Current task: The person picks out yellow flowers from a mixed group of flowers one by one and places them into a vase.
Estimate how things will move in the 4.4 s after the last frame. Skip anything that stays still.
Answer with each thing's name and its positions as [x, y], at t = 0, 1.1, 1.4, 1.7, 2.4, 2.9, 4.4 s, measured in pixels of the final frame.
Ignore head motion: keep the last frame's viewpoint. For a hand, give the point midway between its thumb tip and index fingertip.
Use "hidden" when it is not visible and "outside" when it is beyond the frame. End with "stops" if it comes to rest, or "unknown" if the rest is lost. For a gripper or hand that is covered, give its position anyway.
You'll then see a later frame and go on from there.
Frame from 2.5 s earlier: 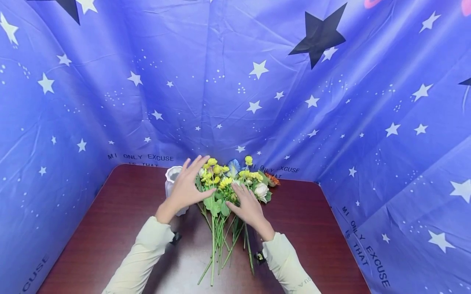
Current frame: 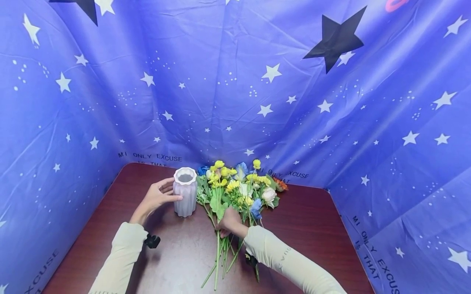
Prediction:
yellow poppy stem with several blooms: [219, 200] [217, 200] [217, 201] [219, 199] [222, 194] [229, 188] [255, 131]
right hand: [224, 230] [223, 232] [222, 231] [221, 227] [224, 225] [228, 216] [239, 155]

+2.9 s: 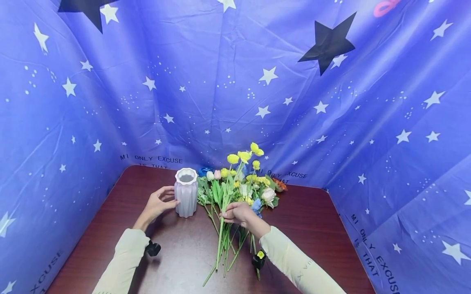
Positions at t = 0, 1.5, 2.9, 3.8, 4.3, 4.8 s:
yellow poppy stem with several blooms: [229, 186] [252, 130] [229, 130] [197, 134] [192, 140] [188, 146]
right hand: [229, 215] [238, 155] [212, 148] [194, 158] [191, 164] [190, 170]

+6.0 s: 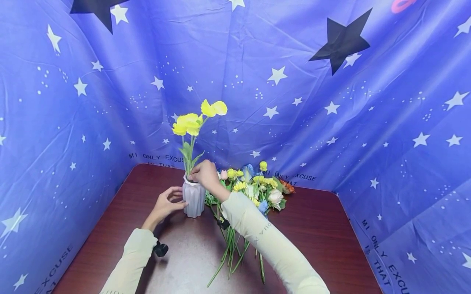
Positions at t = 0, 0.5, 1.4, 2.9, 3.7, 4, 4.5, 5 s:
yellow poppy stem with several blooms: [190, 150] [189, 151] [189, 153] [181, 154] [180, 154] [177, 154] stops
right hand: [194, 176] [195, 176] [195, 177] [194, 173] [197, 173] [197, 173] [207, 170] [233, 173]

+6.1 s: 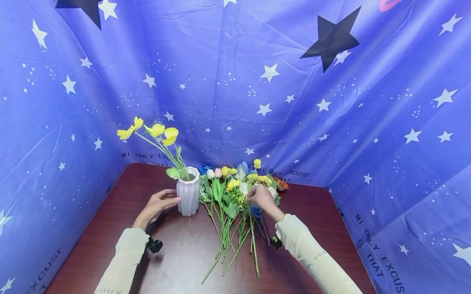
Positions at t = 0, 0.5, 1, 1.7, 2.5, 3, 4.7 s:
yellow sunflower stem: [235, 188] [235, 188] [235, 188] [235, 188] [233, 185] [232, 179] [231, 123]
right hand: [253, 201] [253, 209] [258, 209] [259, 207] [262, 203] [255, 201] [226, 144]

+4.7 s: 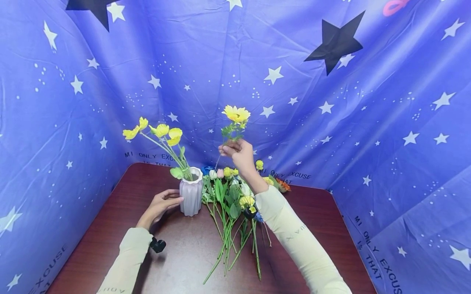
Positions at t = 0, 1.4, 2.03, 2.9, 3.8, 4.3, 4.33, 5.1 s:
yellow sunflower stem: [235, 124] [187, 146] [175, 156] [165, 167] [171, 168] [172, 168] [172, 168] [175, 171]
right hand: [229, 145] [197, 166] [193, 174] [189, 178] [193, 177] stops

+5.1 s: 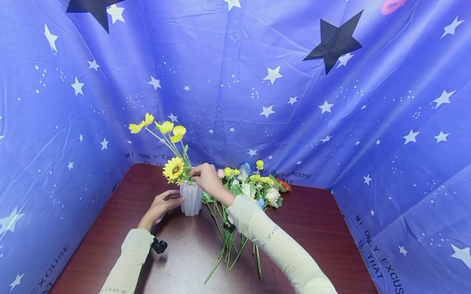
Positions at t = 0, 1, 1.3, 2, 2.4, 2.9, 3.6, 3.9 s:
right hand: [195, 177] [225, 171] [237, 177] [248, 189] [253, 195] stops

